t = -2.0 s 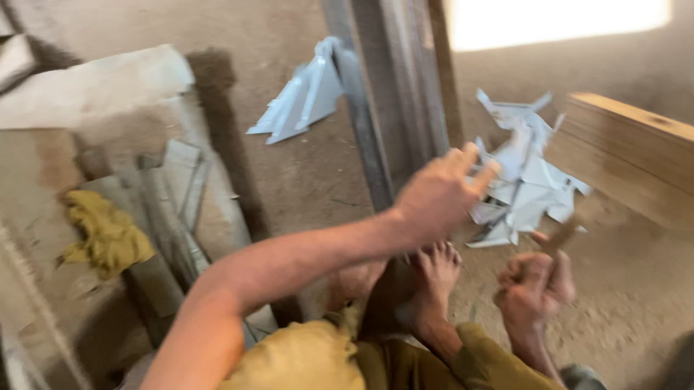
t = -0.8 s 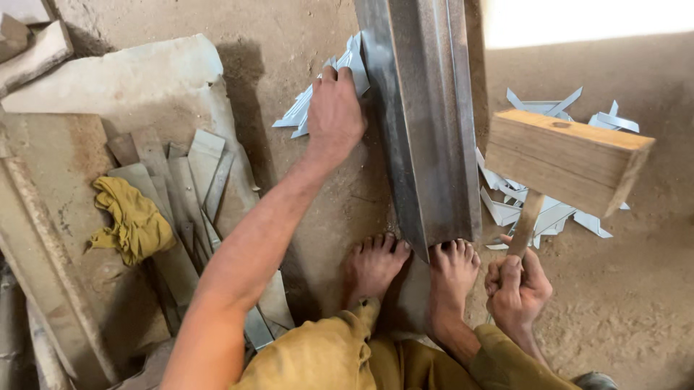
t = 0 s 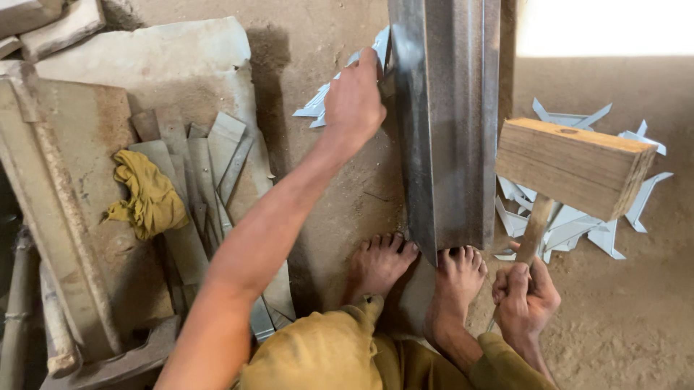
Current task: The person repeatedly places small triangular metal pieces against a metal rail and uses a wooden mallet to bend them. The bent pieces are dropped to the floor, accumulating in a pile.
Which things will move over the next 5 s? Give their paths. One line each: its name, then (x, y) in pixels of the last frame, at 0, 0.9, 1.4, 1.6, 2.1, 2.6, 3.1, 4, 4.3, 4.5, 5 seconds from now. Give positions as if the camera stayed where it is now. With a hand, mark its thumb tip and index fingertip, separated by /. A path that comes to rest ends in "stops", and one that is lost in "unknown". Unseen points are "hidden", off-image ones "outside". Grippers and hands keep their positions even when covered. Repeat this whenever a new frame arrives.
wooden mallet: (569, 173) (567, 146) (587, 136) outside (626, 212) (665, 122) (525, 127) (544, 130) (550, 138) (526, 164) (515, 164)
triangular metal piece: (377, 52) (418, 152) (420, 152) (420, 153) (424, 147) (427, 139) (426, 143) (473, 119) (477, 120) (498, 220) (414, 121)
left hand: (379, 99)/(373, 70) (419, 149)/(419, 139) (420, 148)/(421, 136) (419, 148)/(422, 135) (417, 148)/(413, 138) (427, 143)/(413, 130) (432, 153)/(415, 152) (467, 109)/(464, 100) (469, 100)/(475, 93) (463, 227)/(480, 210) (412, 133)/(406, 132)
right hand: (521, 263)/(515, 246) (537, 260)/(521, 251) (548, 245)/(529, 254) (587, 283)/(563, 274) (523, 256)/(513, 254) (555, 236)/(526, 248) (507, 233)/(490, 251) (529, 245)/(547, 222) (526, 241)/(546, 219) (504, 253)/(525, 227) (511, 232)/(539, 217)

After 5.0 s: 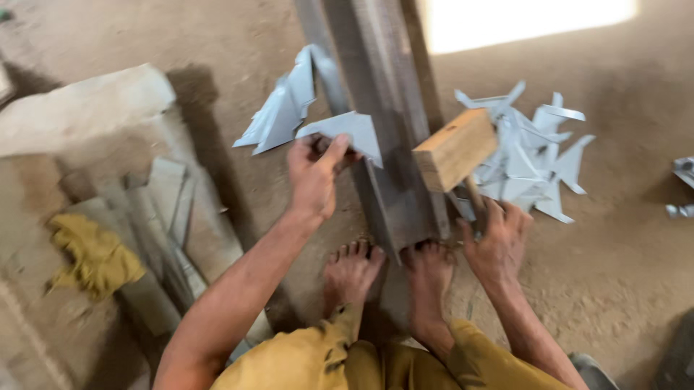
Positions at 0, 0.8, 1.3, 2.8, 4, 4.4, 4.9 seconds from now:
wooden mallet: (455, 154) (436, 152) (613, 142) (487, 110) (542, 139) (477, 123) (567, 155)
triangular metal piece: (349, 132) (344, 133) (348, 134) (358, 133) (416, 134) (415, 132) (470, 164)
left hand: (349, 144)/(344, 144) (337, 135)/(338, 131) (338, 132)/(339, 130) (362, 138)/(337, 117) (394, 168)/(402, 146) (393, 167)/(402, 144) (429, 188)/(445, 159)
right hand: (466, 219)/(487, 199) (460, 234)/(466, 237) (522, 253)/(499, 253) (476, 219)/(452, 230) (487, 227)/(494, 203) (484, 224)/(494, 203) (513, 242)/(521, 217)

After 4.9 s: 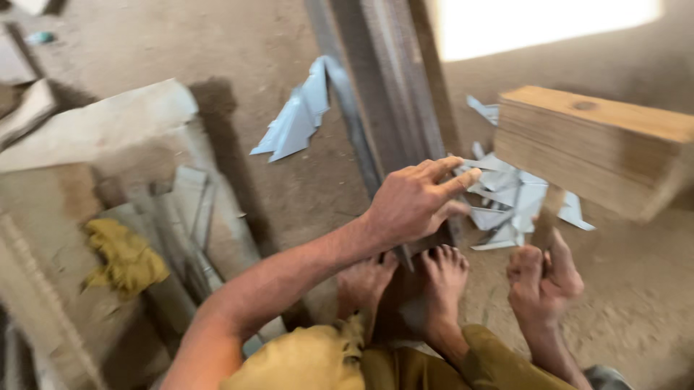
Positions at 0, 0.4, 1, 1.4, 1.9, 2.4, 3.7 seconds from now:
wooden mallet: (586, 157) (455, 169) (478, 127) (537, 137) (575, 121) (601, 150) (560, 132)
triangular metal piece: hidden (263, 147) (372, 164) (372, 164) (373, 164) (373, 164) (375, 157)
left hand: (441, 191)/(457, 162) (296, 140)/(288, 116) (372, 165)/(369, 149) (371, 163)/(369, 149) (372, 161)/(368, 150) (372, 160)/(369, 149) (377, 161)/(363, 157)
right hand: (529, 245)/(538, 220) (465, 246)/(472, 224) (479, 237)/(472, 233) (491, 241)/(487, 236) (532, 264)/(512, 259) (514, 255)/(501, 247) (471, 233)/(457, 249)

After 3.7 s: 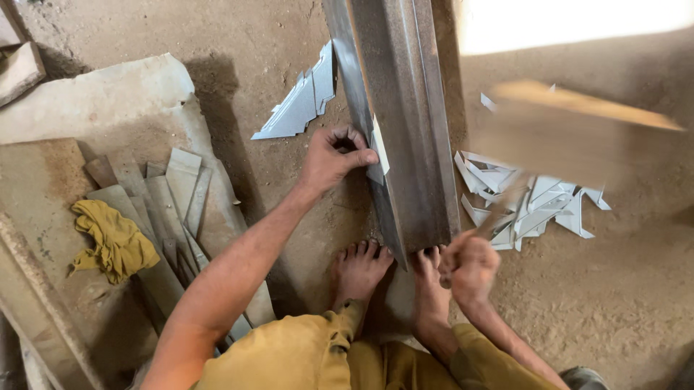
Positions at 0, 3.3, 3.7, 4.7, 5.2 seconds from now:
wooden mallet: (569, 139) (489, 149) (468, 143) stops
triangular metal piece: (377, 152) (467, 96) (467, 96) (463, 84) (474, 79)
left hand: (379, 156)/(365, 151) outside (343, 120)/(351, 119) (417, 173)/(419, 180) (425, 187)/(426, 196)
right hand: (469, 235)/(453, 250) (483, 123)/(498, 93) (469, 97)/(473, 77) (462, 92)/(469, 64) (469, 86)/(473, 62)

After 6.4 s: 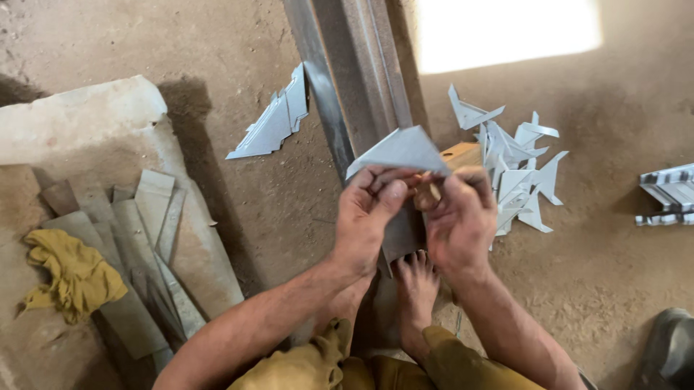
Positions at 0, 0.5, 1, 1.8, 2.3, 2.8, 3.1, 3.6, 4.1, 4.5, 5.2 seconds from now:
wooden mallet: (460, 160) (445, 179) (453, 165) (452, 142) (415, 147) (517, 119) (462, 123) (671, 263) (489, 119) (517, 135) (535, 144)
triangular metal piece: (399, 153) (337, 149) (342, 151) (340, 148) (341, 148) (343, 148) (344, 148) (353, 149) (350, 149) (349, 148) (405, 151)
left hand: (399, 188)/(405, 174) (333, 152)/(331, 146) (327, 147)/(335, 147) (329, 142)/(331, 146) (329, 142)/(331, 144) (330, 139)/(336, 139) (332, 139)/(339, 138) (354, 149)/(332, 125) (352, 151)/(328, 132) (362, 150)/(335, 131) (389, 185)/(399, 159)
right hand: (454, 183)/(456, 179) (445, 255)/(463, 244) (459, 258)/(456, 260) (460, 243)/(453, 249) (456, 236)/(453, 236) (473, 238)/(458, 253) (451, 231)/(444, 249) (544, 288)/(504, 274) (460, 237)/(439, 261) (475, 239)/(455, 250) (488, 246)/(486, 227)

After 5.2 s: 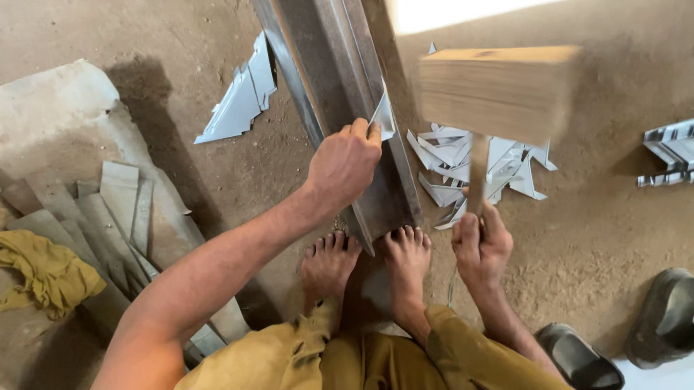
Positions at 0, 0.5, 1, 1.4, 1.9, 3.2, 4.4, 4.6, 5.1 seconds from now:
wooden mallet: (493, 97) (447, 102) (549, 133) (403, 149) (469, 139) (537, 191) (430, 99) (572, 127) (474, 104)
triangular metal piece: (383, 116) (382, 112) (422, 151) (514, 151) stops
triangular metal piece: hidden hidden hidden (228, 108) (320, 162) (322, 160) (324, 152) (327, 147) (325, 146)
left hand: (364, 152)/(372, 125) (363, 153)/(372, 125) (403, 178)/(426, 150) (232, 117)/(225, 98) (318, 170)/(320, 144) (320, 159)/(319, 144) (320, 157)/(311, 142) (327, 153)/(308, 141) (342, 181)/(323, 179)
right hand: (464, 208)/(463, 189) (452, 215)/(452, 198) (487, 234)/(484, 214) (421, 237)/(421, 220) (447, 237)/(442, 225) (467, 252)/(457, 240) (430, 219)/(419, 237) (474, 229)/(446, 235) (444, 223)/(433, 237)

